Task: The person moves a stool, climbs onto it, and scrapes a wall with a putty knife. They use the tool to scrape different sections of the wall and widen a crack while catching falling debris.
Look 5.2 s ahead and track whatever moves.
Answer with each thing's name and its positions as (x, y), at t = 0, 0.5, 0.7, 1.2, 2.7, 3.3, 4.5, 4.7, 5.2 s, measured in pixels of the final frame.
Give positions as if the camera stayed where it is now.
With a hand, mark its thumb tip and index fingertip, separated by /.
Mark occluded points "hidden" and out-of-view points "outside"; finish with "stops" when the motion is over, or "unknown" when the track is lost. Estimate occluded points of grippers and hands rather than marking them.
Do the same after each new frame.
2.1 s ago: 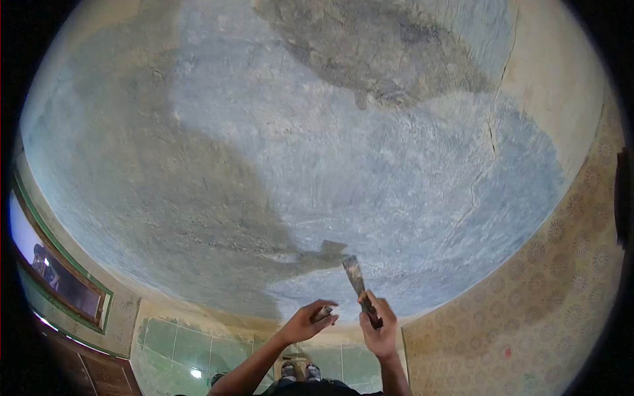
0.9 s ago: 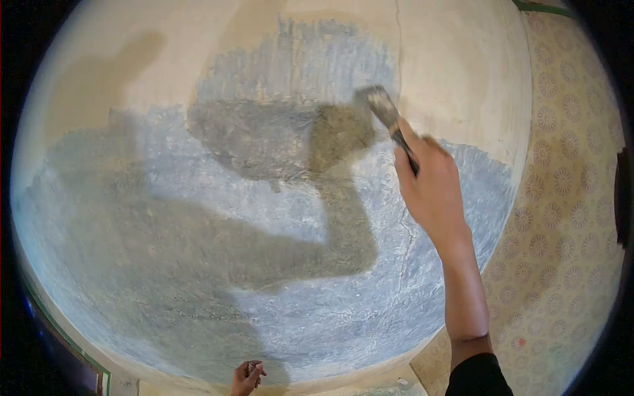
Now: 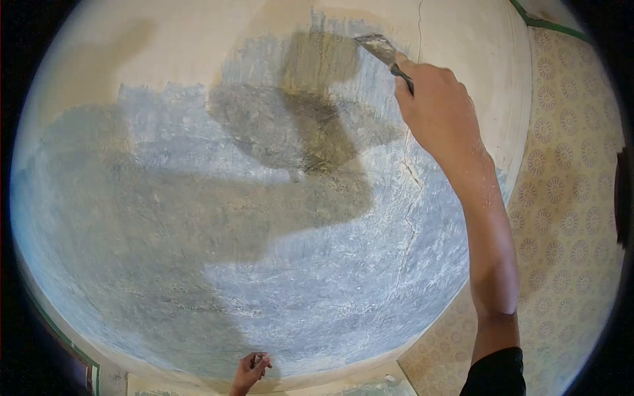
putty knife with black handle: (392, 63) (386, 61) (385, 61) (391, 70) (382, 63) (353, 56) (349, 51) (353, 80) (350, 74)
small grey stick-like tool: (256, 359) (246, 360) (243, 362) (245, 363) (239, 370) (242, 368) (234, 363) stops
left hand: (266, 357)/(267, 359) (256, 360)/(257, 359) (254, 362)/(254, 361) (255, 362)/(257, 362) (245, 368)/(248, 368) (250, 365)/(252, 367) (242, 361)/(245, 363) stops
right hand: (406, 80)/(404, 71) (398, 82)/(401, 64) (394, 83)/(398, 67) (400, 93)/(400, 84) (391, 87)/(394, 75) (364, 81)/(367, 65) (370, 75)/(367, 64) (362, 100)/(366, 84) (358, 97)/(362, 87)

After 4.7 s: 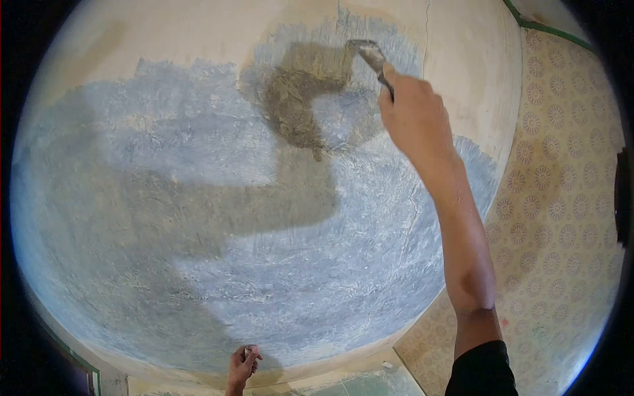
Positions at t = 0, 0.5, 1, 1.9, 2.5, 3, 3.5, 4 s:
putty knife with black handle: (379, 71) (377, 66) (385, 40) (387, 30) (385, 42) (384, 35) (379, 32) (400, 35)
right hand: (388, 88)/(389, 76) (385, 86)/(385, 77) (397, 58)/(397, 54) (398, 46)/(400, 49) (392, 57)/(395, 57) (390, 45)/(391, 47) (388, 50)/(392, 52) (411, 49)/(412, 54)

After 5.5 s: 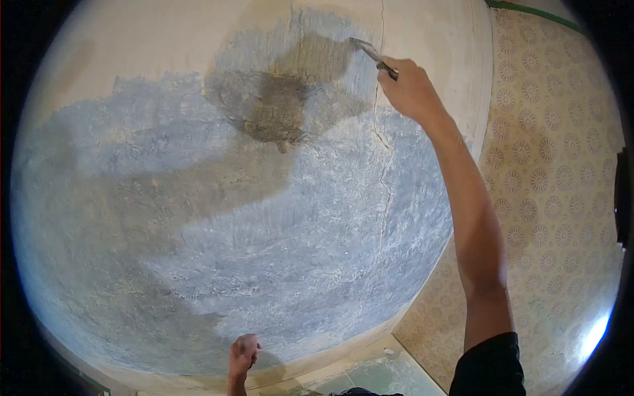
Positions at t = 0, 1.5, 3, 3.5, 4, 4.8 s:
putty knife with black handle: (378, 60) (362, 155) hidden hidden (289, 307) (335, 95)
small grey stick-like tool: (248, 343) (251, 348) hidden hidden (274, 314) (358, 70)
right hand: (380, 69)/(381, 63) (370, 176)/(369, 163) unknown

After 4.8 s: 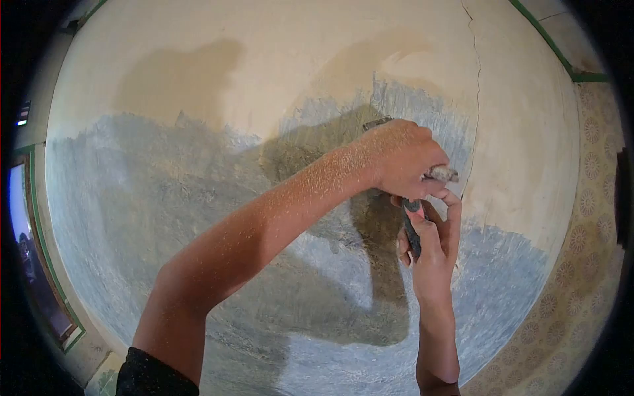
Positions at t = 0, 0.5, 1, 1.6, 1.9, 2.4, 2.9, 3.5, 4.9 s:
putty knife with black handle: (408, 204) (396, 167) (392, 146) (404, 135) (398, 140) (400, 136) (386, 142) (382, 140) (364, 167)
small grey stick-like tool: (442, 174) (443, 143) (450, 119) (459, 104) (457, 108) (459, 105) (446, 116) (440, 109) (433, 135)
left hand: (435, 191)/(426, 175) (434, 158)/(419, 147) (439, 141)/(426, 135) (442, 128)/(432, 124) (441, 128)/(428, 124) (441, 126)/(437, 121) (428, 134)/(421, 129) (425, 129)/(417, 126) (416, 140)/(407, 136)
right hand: (418, 213)/(434, 194) (430, 174)/(396, 197) (445, 141)/(403, 180) (462, 118)/(415, 161) (456, 121)/(404, 164) (452, 119)/(401, 160) (440, 127)/(384, 169) (441, 126)/(383, 169) (425, 128)/(362, 178)

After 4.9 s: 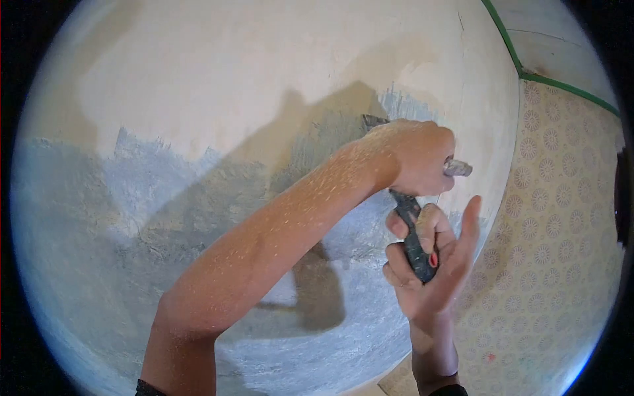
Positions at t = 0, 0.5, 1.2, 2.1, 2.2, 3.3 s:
putty knife with black handle: (402, 200) (411, 162) (398, 192) (397, 180) (390, 193) (392, 178)
small grey stick-like tool: (456, 167) (468, 129) (460, 154) (457, 143) (452, 153) (454, 134)
left hand: (442, 171)/(425, 159) (451, 151)/(431, 139) (446, 166)/(430, 151) (443, 161)/(426, 147) (439, 166)/(422, 151) (441, 154)/(417, 142)
right hand: (486, 190)/(441, 235) (493, 175)/(446, 220) (475, 186)/(428, 237) (475, 187)/(428, 234) (472, 193)/(425, 239) (475, 183)/(427, 236)

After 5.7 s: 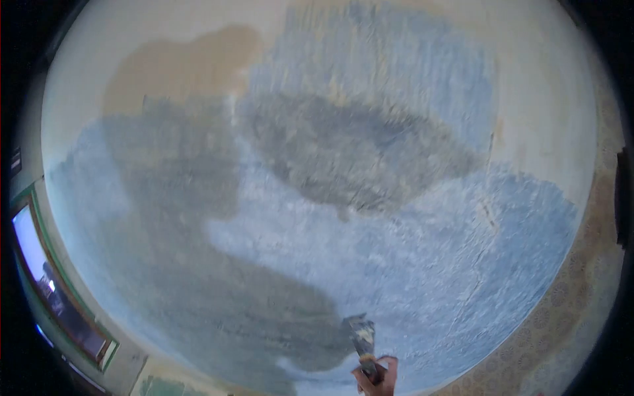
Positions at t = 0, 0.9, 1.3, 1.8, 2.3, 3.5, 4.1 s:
putty knife with black handle: (366, 354) (313, 372) (332, 372) (476, 246) (401, 41) (460, 93) (475, 151)
small grey stick-like tool: hidden (254, 395) (271, 378) (254, 361) (236, 377) (262, 377) (249, 381)
left hand: (233, 395)/outside outside (275, 381)/(276, 372) (257, 368)/(264, 363) (237, 377)/(244, 374) (264, 377)/(269, 377) (251, 385)/(254, 380)
right hand: (356, 374)/(373, 360) (314, 386)/(325, 379) (328, 386)/(340, 375) (474, 273)/(483, 235) (432, 65)/(404, 37) (476, 123)/(459, 92) (476, 179)/(482, 151)

